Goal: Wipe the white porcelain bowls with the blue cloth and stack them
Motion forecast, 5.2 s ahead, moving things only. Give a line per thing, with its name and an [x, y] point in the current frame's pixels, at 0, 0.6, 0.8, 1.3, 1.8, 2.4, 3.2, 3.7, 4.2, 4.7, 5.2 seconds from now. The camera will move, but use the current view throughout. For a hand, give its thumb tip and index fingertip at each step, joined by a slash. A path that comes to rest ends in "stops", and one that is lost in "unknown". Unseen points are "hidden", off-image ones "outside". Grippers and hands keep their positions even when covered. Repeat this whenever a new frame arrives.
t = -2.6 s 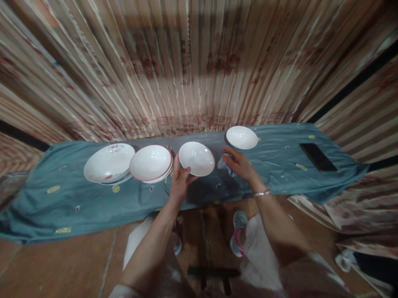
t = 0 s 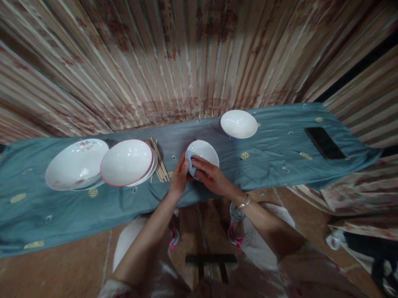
small blue cloth: [192, 163] [194, 153] [196, 151] [200, 150] [204, 152] [207, 158] [208, 168] [204, 173] [197, 175] [196, 172] [197, 159]
right hand: [195, 173]/[185, 162] [199, 167]/[191, 148] [202, 164]/[194, 146] [207, 161]/[201, 145] [211, 161]/[207, 148] [212, 163]/[209, 159] [211, 169]/[209, 173] [202, 176]/[204, 179] [198, 177]/[197, 180] [196, 172]/[192, 173] [197, 165]/[193, 156]

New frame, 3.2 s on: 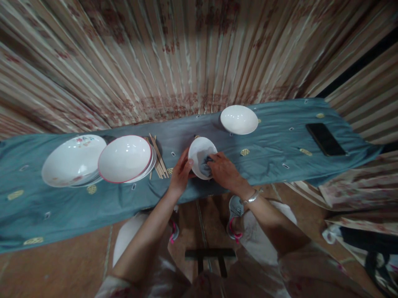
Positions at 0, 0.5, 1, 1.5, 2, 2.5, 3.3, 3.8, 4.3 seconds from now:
small blue cloth: [207, 165] [203, 169] [196, 171] [195, 168] [196, 155] [197, 147] [204, 145] [207, 148] [209, 154]
right hand: [210, 166]/[208, 169] [202, 172]/[203, 176] [197, 173]/[196, 177] [195, 168]/[191, 169] [197, 161]/[192, 153] [199, 151]/[196, 143] [207, 147]/[203, 143] [210, 151]/[206, 148] [213, 158]/[209, 159]

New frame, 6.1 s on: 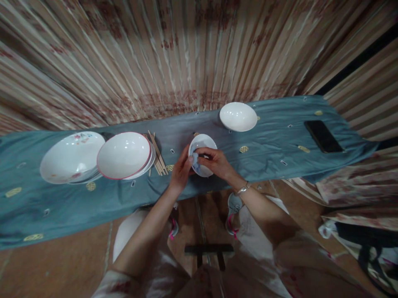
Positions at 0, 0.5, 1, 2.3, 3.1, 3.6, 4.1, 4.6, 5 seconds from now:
small blue cloth: [196, 161] [195, 149] [198, 144] [208, 152] [209, 170] [202, 171] [196, 158] [197, 151] [201, 155]
right hand: [195, 159]/[193, 156] [196, 149]/[195, 147] [201, 146]/[197, 142] [210, 156]/[206, 157] [207, 170]/[202, 172] [200, 169]/[194, 166] [195, 160]/[191, 158] [199, 155]/[193, 152] [202, 158]/[199, 157]

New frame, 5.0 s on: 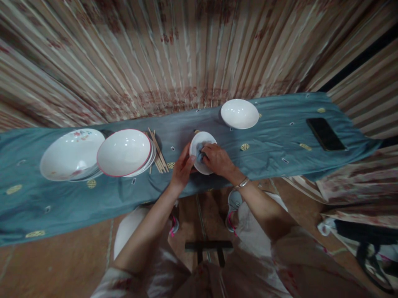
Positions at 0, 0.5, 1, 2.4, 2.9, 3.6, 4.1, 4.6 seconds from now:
small blue cloth: [201, 152] [203, 164] [198, 159] [202, 152] [203, 162] [198, 157] [198, 149] [203, 159]
right hand: [203, 156]/[200, 155] [202, 164]/[196, 163] [196, 159]/[192, 157] [205, 157]/[202, 157] [202, 163]/[196, 161] [196, 158]/[192, 157] [201, 151]/[195, 148] [202, 160]/[199, 159]

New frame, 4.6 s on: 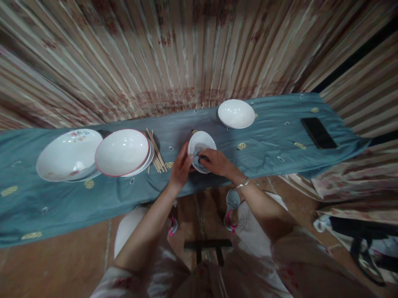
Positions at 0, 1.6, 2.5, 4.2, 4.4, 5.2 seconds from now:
white porcelain bowl with red flower print: [202, 151] [197, 146] [193, 145] stops
small blue cloth: [201, 159] [201, 155] [222, 131] [206, 135] [209, 144] [211, 148]
right hand: [200, 159]/[197, 159] [204, 163]/[197, 159] [220, 135]/[219, 123] [205, 136]/[201, 129] stops

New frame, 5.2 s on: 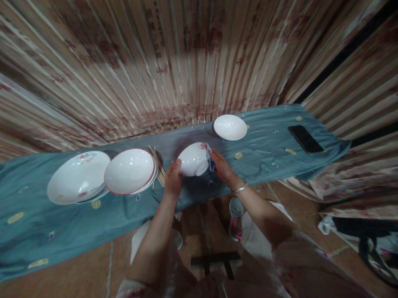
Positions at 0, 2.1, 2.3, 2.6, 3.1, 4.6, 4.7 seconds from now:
white porcelain bowl with red flower print: [193, 160] [198, 154] [200, 154] [201, 155] [197, 156] [191, 164] [191, 164]
small blue cloth: [211, 160] [214, 143] [214, 141] [213, 142] [210, 142] [189, 151] [190, 148]
right hand: [208, 150]/[202, 144] [214, 149]/[213, 135] [215, 150]/[214, 135] [215, 151]/[212, 135] [211, 152]/[209, 136] [192, 162]/[185, 146] [193, 159]/[187, 144]

